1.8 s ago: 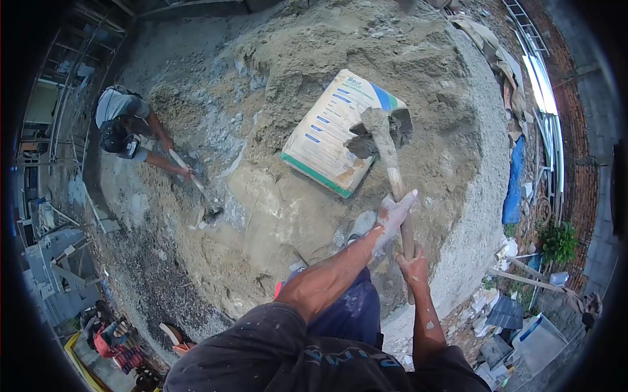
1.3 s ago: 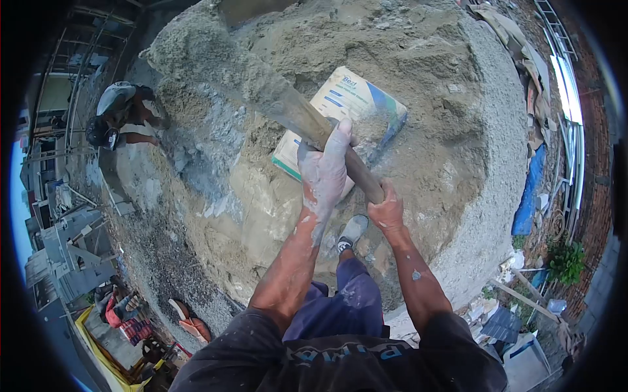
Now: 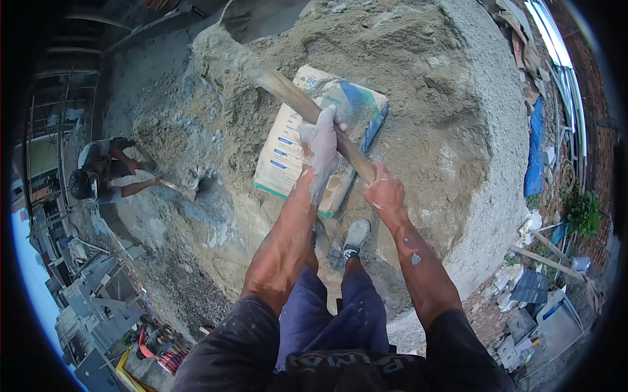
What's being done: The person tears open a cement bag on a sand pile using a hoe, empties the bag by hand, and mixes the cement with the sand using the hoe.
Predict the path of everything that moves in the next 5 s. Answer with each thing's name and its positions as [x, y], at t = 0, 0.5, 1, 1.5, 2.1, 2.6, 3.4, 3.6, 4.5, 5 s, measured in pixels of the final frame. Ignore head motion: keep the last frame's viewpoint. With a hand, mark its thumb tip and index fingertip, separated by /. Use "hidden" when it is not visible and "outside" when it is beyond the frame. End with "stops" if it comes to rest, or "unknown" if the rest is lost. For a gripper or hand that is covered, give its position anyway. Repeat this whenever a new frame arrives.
wooden-handled hoe: [283, 88] [313, 73] [345, 121] [274, 81] [305, 164] [236, 168] [235, 68] outside outside hidden
left hand: [333, 110]/[332, 114] [361, 117]/[356, 121] [362, 153]/[359, 162] [302, 105]/[298, 111] [335, 189]/[331, 195] [270, 198]/[268, 200] [218, 146]/[218, 141] [168, 153]/[181, 150] [153, 7]/[163, 11] outside/[269, 4]
right hand: [366, 181]/[374, 163] [356, 161]/[365, 148] [350, 220]/[362, 214] [316, 182]/[328, 164] [336, 259]/[340, 262] [306, 254]/[311, 242] [335, 206]/[355, 174] [396, 44]/[422, 46] outside unknown

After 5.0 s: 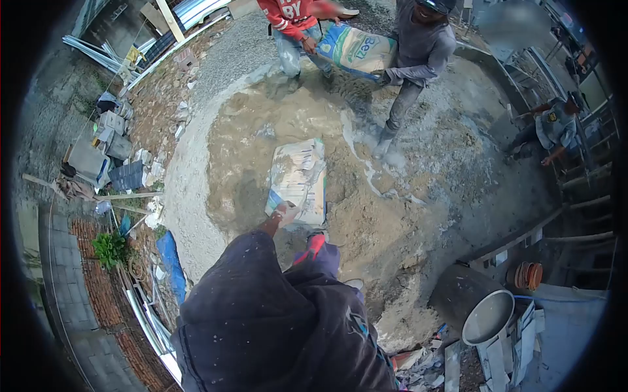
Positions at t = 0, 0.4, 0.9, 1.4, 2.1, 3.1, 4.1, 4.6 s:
wooden-handled hoe: [349, 320] [375, 332] [410, 344] [394, 310] [369, 261] [199, 224] [284, 267] [254, 226]
left hand: [296, 211]/[295, 212] [275, 301]/[274, 302] [294, 313]/[291, 316] [316, 296]/[314, 304] [387, 259]/[387, 268] [224, 232]/[224, 237] [302, 280]/[301, 282] [280, 234]/[280, 240]
right hand: [388, 295]/[386, 303] [392, 309]/[397, 312] [394, 317]/[402, 316] [426, 323]/[433, 320] [424, 320]/[430, 305] [242, 264]/[243, 252] [316, 319]/[321, 309] [303, 274]/[303, 263]

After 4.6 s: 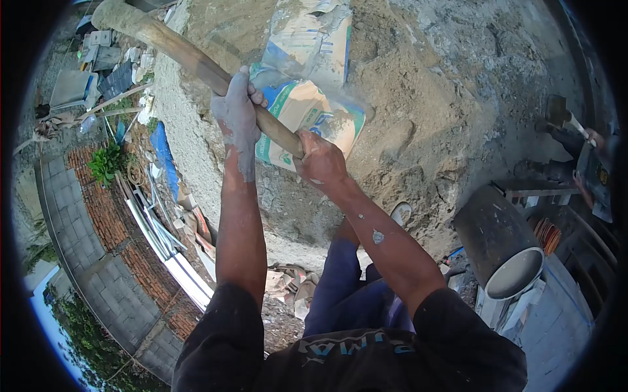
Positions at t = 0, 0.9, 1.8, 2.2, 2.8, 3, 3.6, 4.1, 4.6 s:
wooden-handled hoe: [196, 64] [330, 162] [370, 156] [375, 168] [318, 124] [274, 136] [151, 151] [244, 180] [150, 203]
left hand: [248, 71]/[249, 85] [368, 197]/[365, 202] [372, 193]/[374, 188] [378, 198]/[377, 199] [365, 175]/[358, 176] [323, 175]/[318, 176] [169, 150]/[173, 158] [258, 184]/[260, 187] [163, 191]/[167, 198]
right hand: [300, 161]/[302, 138] [371, 260]/[382, 245] [366, 240]/[369, 246] [365, 263]/[369, 259] [374, 234]/[383, 221] [351, 233]/[358, 219] [245, 186]/[238, 166] [298, 227]/[300, 221] [247, 202]/[235, 192]

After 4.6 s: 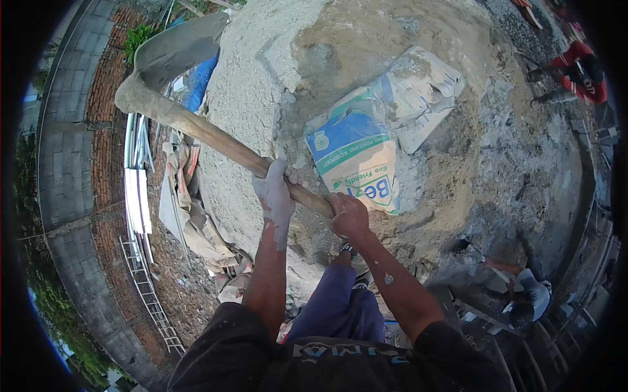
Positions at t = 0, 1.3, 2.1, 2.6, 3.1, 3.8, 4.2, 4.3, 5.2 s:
wooden-handled hoe: [201, 130] [318, 162] [359, 82] [381, 86] [371, 72] stops
paper cement bag: [353, 152] [353, 152] [353, 152] [353, 152] [353, 152] [356, 165] [356, 167] [354, 166] [352, 190]
left hand: [281, 156]/[277, 165] [362, 193]/[359, 195] [315, 275]/[309, 274] [299, 317]/[297, 320] [287, 197]/[282, 198] [318, 118]/[314, 122] [316, 116]/[313, 125] [308, 115]/[306, 124] [325, 183]/[329, 188]
right hand: [331, 214]/[327, 199] [381, 253]/[385, 242] [368, 97]/[380, 95] [413, 142]/[412, 145] [383, 253]/[380, 257] [367, 215]/[355, 215] [371, 214]/[357, 212] [371, 213]/[357, 212] [376, 228]/[363, 225]

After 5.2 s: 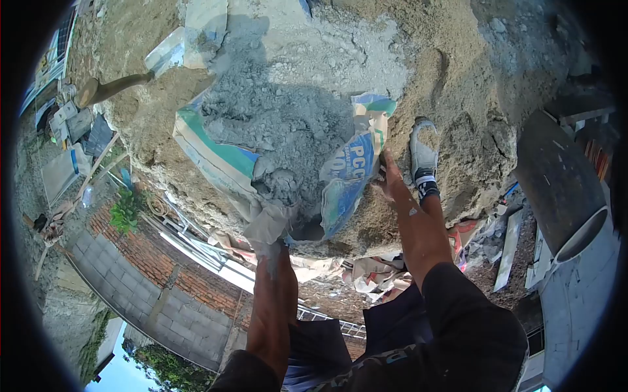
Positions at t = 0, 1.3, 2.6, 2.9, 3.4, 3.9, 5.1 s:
paper cement bag: [289, 167] [309, 174] [254, 226] [255, 115] [293, 95] [307, 98] [301, 127]
left hand: [258, 197]/[273, 190] [277, 211]/[279, 217] [264, 264]/[272, 262] [207, 152]/[213, 163] [239, 191]/[245, 198] [295, 169]/[288, 170] [315, 215]/[299, 199]
right hand: [389, 150]/[377, 155] [354, 193]/[334, 198] [397, 144]/[403, 166] [354, 63]/[356, 82] [456, 89]/[466, 100] [437, 81]/[433, 102] [416, 123]/[425, 135]

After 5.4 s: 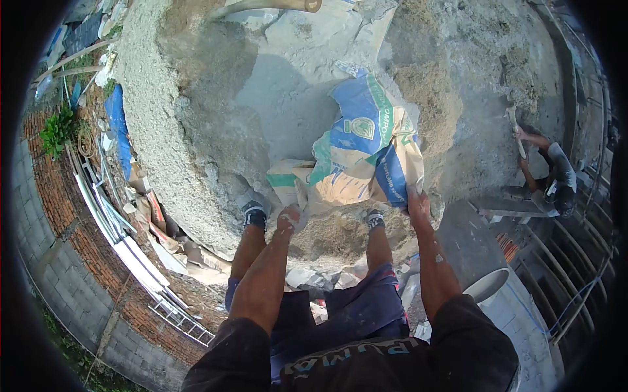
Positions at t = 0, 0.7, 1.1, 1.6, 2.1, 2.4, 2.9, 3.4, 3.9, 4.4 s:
paper cement bag: [360, 142] [335, 139] [372, 168] [502, 253] [479, 272] [411, 264] [448, 257] [469, 269] [426, 296] [420, 286]
left hand: [290, 219]/[287, 210] [292, 197]/[300, 192] [315, 218]/[307, 222] [385, 250]/[359, 239] [398, 298]/[392, 289] [360, 288]/[354, 287] [413, 302]/[392, 298] [398, 273]/[392, 261] [399, 317]/[392, 315] [362, 376]/[339, 359]
right hand: [409, 184]/[406, 191] [370, 183]/[366, 196] [422, 229]/[414, 227] [469, 324]/[459, 306] [456, 311]/[440, 301] [416, 314]/[416, 292] [394, 283]/[399, 261] [448, 321]/[440, 295] [457, 290]/[453, 276] [412, 260]/[420, 248]

